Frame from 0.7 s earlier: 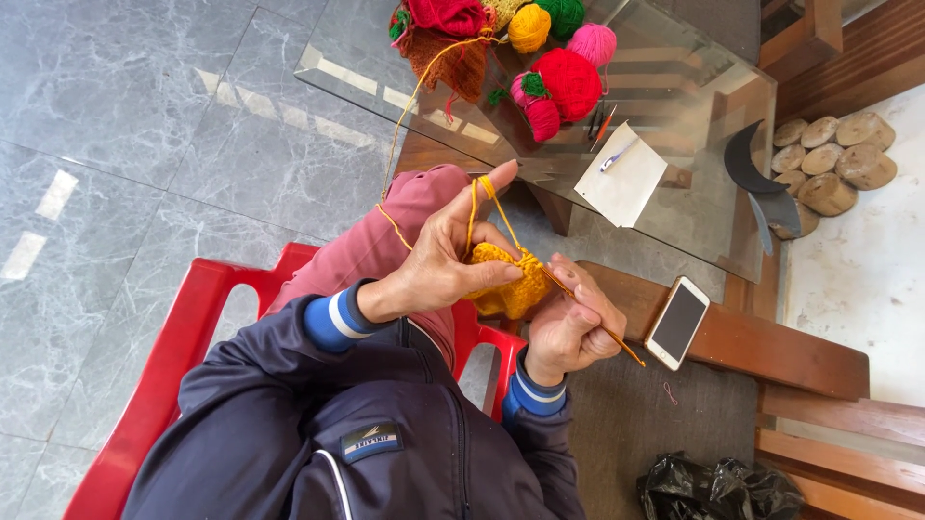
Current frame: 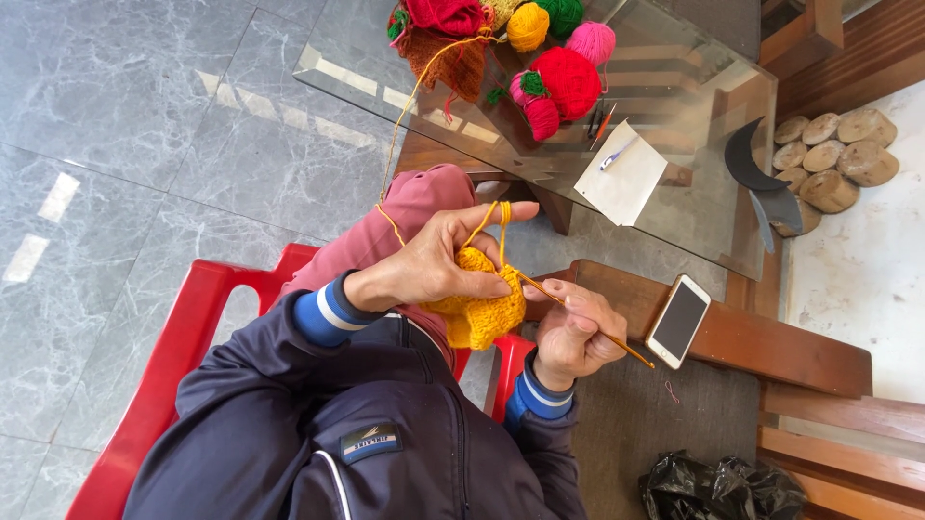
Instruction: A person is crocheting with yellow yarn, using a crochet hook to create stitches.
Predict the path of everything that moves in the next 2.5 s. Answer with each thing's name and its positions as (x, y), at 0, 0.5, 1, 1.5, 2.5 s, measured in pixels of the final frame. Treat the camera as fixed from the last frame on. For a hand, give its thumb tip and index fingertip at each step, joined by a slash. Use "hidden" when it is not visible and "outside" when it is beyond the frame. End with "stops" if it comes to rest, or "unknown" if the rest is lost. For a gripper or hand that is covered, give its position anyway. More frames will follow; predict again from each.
yellow crochet piece: (480, 303) (495, 309) (463, 319) (459, 325) (499, 295)
orange-gold crochet hook: (585, 319) (594, 333) (587, 338) (588, 329) (583, 277)
left hand: (507, 293)/(534, 206) (516, 308)/(538, 190) (496, 299)/(540, 212) (484, 303)/(540, 251) (520, 284)/(528, 201)
right hand: (595, 327)/(572, 306) (602, 343)/(580, 318) (600, 353)/(576, 330) (604, 344)/(577, 325) (610, 279)/(587, 278)

